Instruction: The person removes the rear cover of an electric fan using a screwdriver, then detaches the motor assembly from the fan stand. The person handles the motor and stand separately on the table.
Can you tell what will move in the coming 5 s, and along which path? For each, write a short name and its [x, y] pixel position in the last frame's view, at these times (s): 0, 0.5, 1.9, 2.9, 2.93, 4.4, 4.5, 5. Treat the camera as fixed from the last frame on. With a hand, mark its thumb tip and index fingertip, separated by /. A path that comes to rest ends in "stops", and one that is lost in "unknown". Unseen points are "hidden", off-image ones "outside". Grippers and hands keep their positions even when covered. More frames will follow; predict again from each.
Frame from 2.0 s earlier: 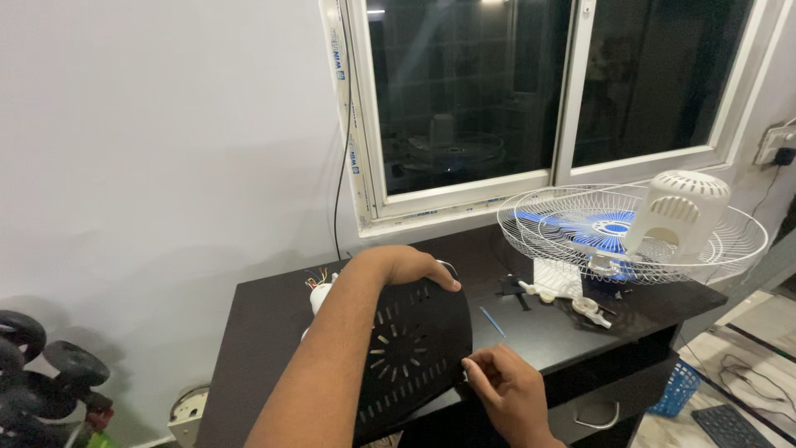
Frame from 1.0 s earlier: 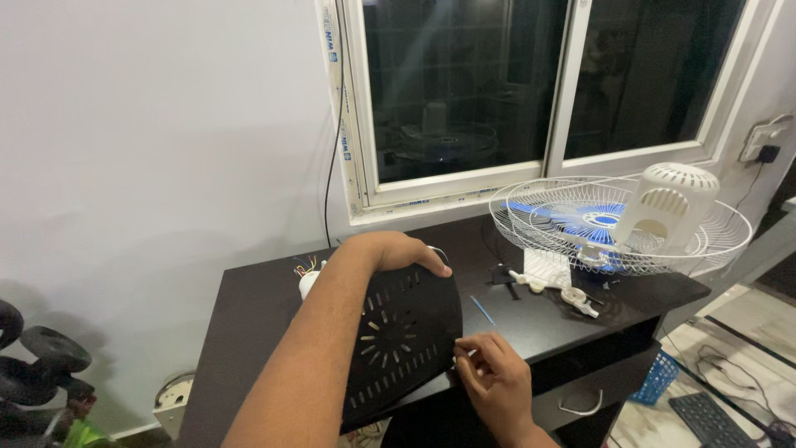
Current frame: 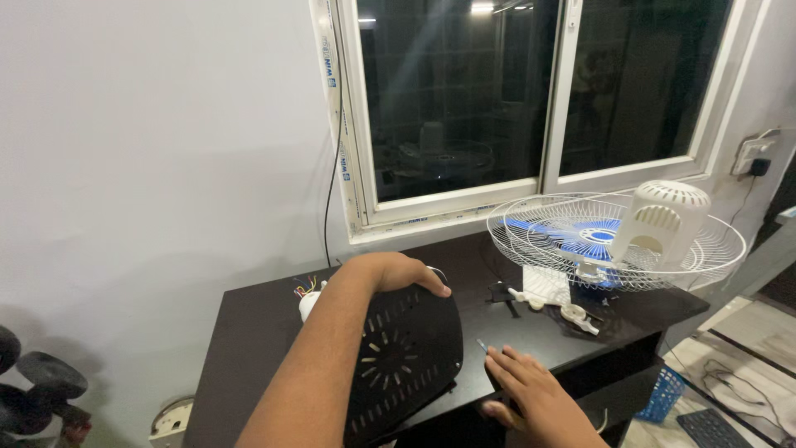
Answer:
thin blue screwdriver: [485, 348] [494, 369] [483, 393] [473, 369] stops
right hand: [486, 405]/[486, 355] [517, 390]/[500, 375] [488, 408]/[481, 383] [483, 378]/[471, 366] [485, 377]/[472, 366] [481, 378]/[469, 367] [480, 380]/[470, 369] [491, 367]/[492, 375]

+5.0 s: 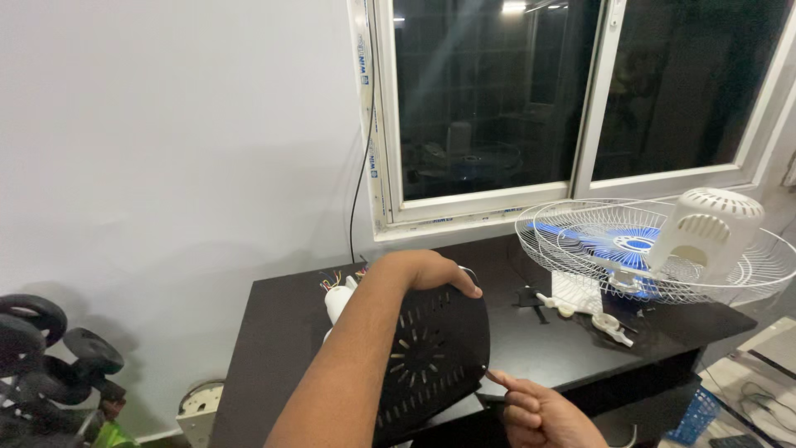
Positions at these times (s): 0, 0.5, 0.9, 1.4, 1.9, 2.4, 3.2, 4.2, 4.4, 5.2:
right hand: [512, 377]/[512, 386] [505, 374]/[498, 374] [500, 388]/[500, 372] [498, 364]/[493, 362] [491, 380]/[497, 374] [497, 384]/[497, 371] [499, 385]/[497, 386] [491, 378]/[493, 369] stops

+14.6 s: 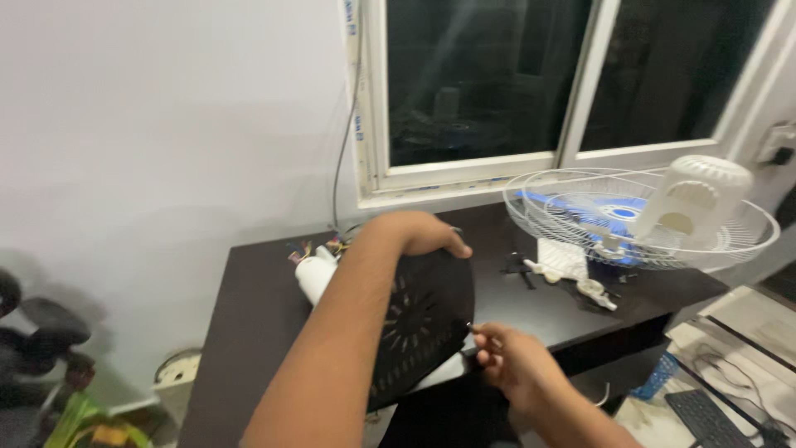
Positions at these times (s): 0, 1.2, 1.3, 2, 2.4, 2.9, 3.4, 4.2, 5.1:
white fan stand with black vented base: [413, 319] [401, 317] stops
thin blue screwdriver: [476, 330] [533, 302] [533, 302] [533, 302] [533, 302] [533, 302] [533, 302] [533, 302] hidden
left hand: [470, 257]/[455, 247] [457, 257]/[426, 256] [457, 256]/[424, 255] [455, 253]/[425, 255] [454, 252]/[423, 254] [454, 251]/[419, 250] [455, 251]/[418, 248] [452, 251]/[420, 251] [454, 253]/[425, 252]
right hand: [482, 329]/[483, 334] [638, 295]/[647, 283] [642, 293]/[643, 275] [639, 291]/[643, 273] [634, 286]/[638, 276] [632, 285]/[632, 276] [630, 285]/[633, 280] [647, 314]/[651, 315] [499, 297]/[497, 290]

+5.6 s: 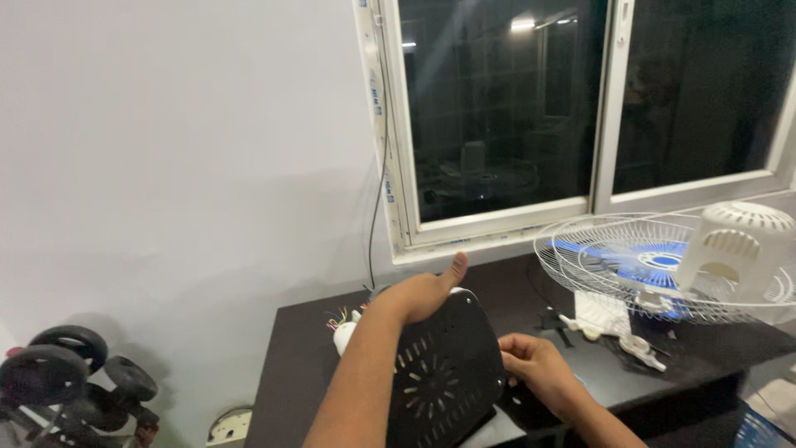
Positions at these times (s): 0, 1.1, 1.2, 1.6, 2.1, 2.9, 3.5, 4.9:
white fan stand with black vented base: [435, 376] [435, 374] [435, 374] [428, 372] [434, 371] [435, 372] [397, 381] [309, 390]
left hand: [467, 254]/[443, 284] [384, 431]/[377, 404] [395, 434]/[378, 411] [387, 435]/[368, 412] [396, 426]/[375, 400] [406, 438]/[377, 405] [342, 429]/[316, 408] [405, 333]/[351, 307]
right hand: [495, 356]/[488, 358] [502, 348]/[501, 362] [505, 341]/[502, 355] [519, 331]/[507, 330] [517, 338]/[503, 329] [513, 342]/[507, 336] [503, 358]/[495, 354] [507, 338]/[503, 344]

